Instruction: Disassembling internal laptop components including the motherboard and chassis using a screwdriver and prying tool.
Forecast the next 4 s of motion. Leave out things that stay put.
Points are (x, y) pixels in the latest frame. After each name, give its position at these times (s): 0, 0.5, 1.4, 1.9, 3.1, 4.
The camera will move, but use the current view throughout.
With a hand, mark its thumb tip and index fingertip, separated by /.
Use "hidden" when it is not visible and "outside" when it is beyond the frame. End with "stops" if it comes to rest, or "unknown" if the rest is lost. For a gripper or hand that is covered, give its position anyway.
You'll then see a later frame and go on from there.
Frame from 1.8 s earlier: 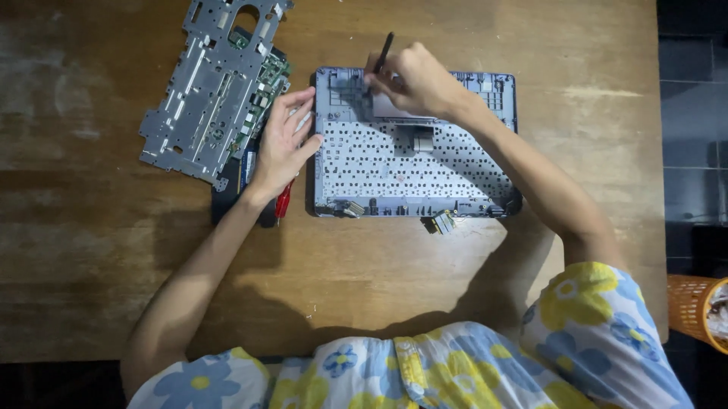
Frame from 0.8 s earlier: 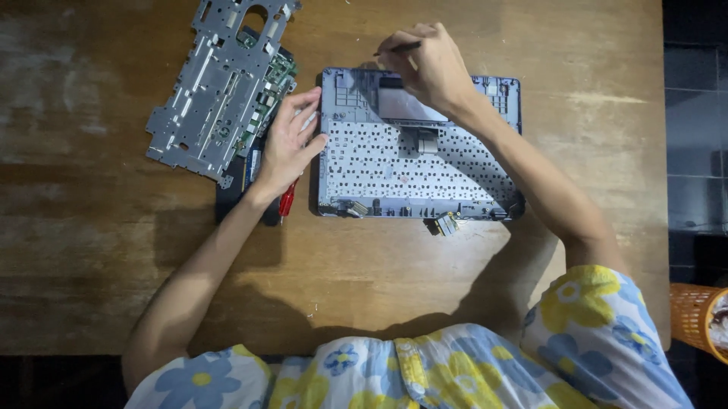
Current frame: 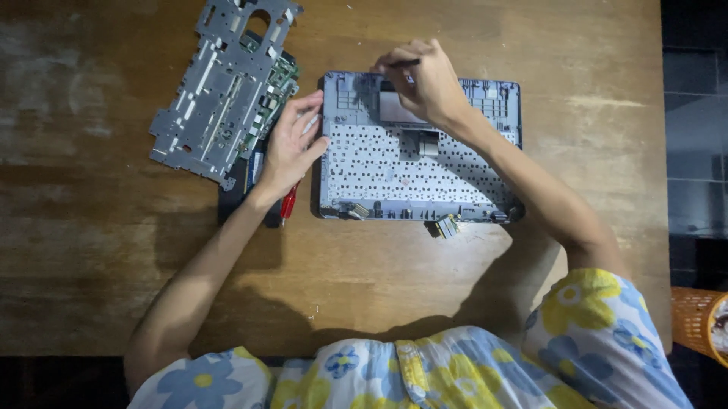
thin black stick tool: (397, 65) (388, 65) (381, 68) (382, 60) (373, 58) (362, 64)
right hand: (395, 69)/(379, 69) (383, 71)/(371, 76) (373, 74)/(365, 71) (368, 69)/(358, 73) (365, 65)/(358, 69) (358, 80)/(362, 85)

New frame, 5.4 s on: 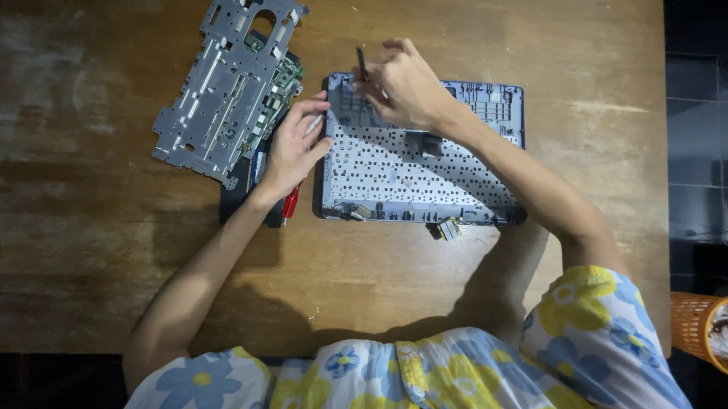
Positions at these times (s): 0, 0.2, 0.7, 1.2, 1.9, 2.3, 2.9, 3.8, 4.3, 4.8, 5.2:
thin black stick tool: (363, 69) (367, 79) (369, 74) (385, 67) (406, 57) (416, 55) (444, 60) (418, 86) (422, 79) (421, 92) (427, 95)
right hand: (357, 92)/(367, 93) (355, 94)/(350, 94) (358, 95)/(387, 109) (373, 77)/(376, 87) (391, 70)/(385, 73) (414, 62)/(401, 69) (439, 71)/(429, 80) (401, 99)/(397, 108) (403, 85)/(399, 86) (403, 108)/(405, 114) (412, 111)/(407, 113)

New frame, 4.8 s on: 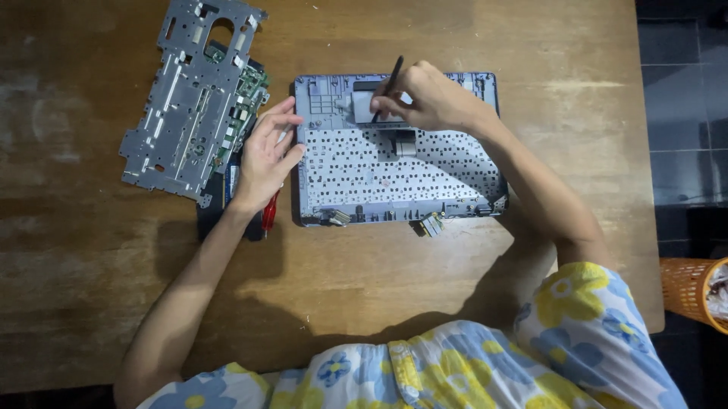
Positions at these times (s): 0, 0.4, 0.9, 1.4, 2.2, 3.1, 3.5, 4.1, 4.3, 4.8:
thin black stick tool: (388, 90) (395, 92) (405, 77) (404, 75) (410, 58) (415, 68) (406, 75) (414, 68) (410, 85) (465, 53)
right hand: (371, 108)/(375, 113) (380, 109)/(376, 112) (404, 94)/(424, 98) (392, 90)/(387, 88) (410, 69)/(412, 83) (412, 77)/(435, 87) (394, 92)/(387, 88) (410, 83)/(428, 94) (392, 102)/(391, 103) (447, 68)/(445, 75)

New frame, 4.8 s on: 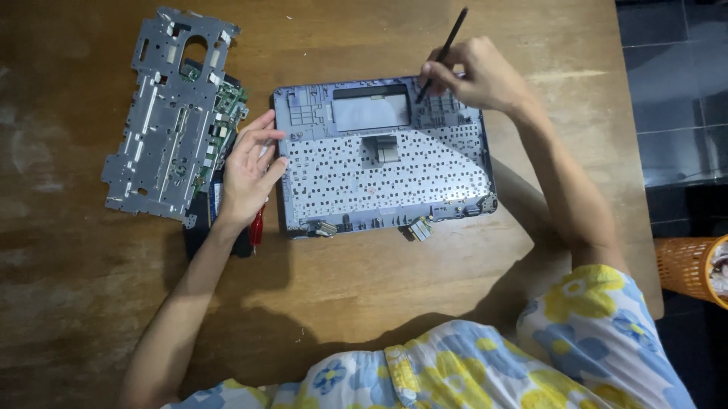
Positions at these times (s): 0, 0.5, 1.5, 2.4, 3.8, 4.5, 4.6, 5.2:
thin black stick tool: (441, 55) (445, 56) (435, 59) (441, 53) (449, 50) (459, 46) (457, 46) (464, 44)
right hand: (424, 71)/(424, 78) (426, 63)/(419, 68) (419, 68)/(425, 85) (426, 58)/(420, 69) (433, 55)/(438, 74) (445, 52)/(451, 66) (445, 57)/(463, 81) (453, 54)/(466, 80)

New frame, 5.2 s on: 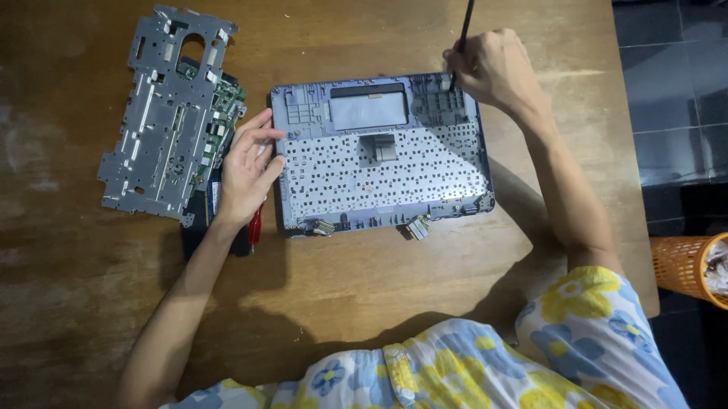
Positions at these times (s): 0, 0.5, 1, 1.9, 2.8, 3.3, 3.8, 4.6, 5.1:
thin black stick tool: (462, 43) (462, 42) (455, 50) (451, 57) (448, 62) (450, 58) (444, 60) (439, 68) (461, 66)
right hand: (451, 53)/(464, 79) (450, 53)/(466, 74) (439, 62)/(445, 76) (435, 70)/(439, 81) (430, 76)/(429, 77) (434, 65)/(425, 68) (426, 71)/(423, 81) (420, 82)/(418, 90) (444, 74)/(440, 81)

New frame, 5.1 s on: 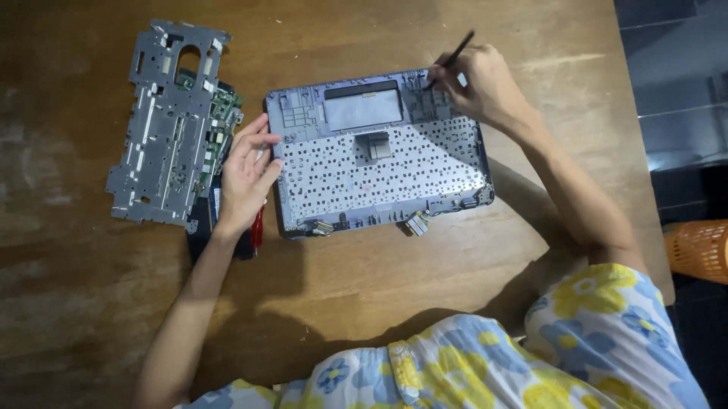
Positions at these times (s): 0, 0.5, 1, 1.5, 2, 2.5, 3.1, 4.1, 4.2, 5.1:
thin black stick tool: (450, 60) (451, 63) (458, 57) (471, 53) (472, 60) (473, 60) (466, 74) (457, 79) (454, 85) (455, 78)
right hand: (433, 70)/(431, 77) (432, 71)/(431, 83) (444, 65)/(454, 84) (456, 65)/(463, 80) (459, 73)/(468, 86) (464, 67)/(476, 89) (454, 88)/(462, 101) (445, 94)/(454, 103) (438, 107)/(430, 107) (443, 89)/(462, 104)

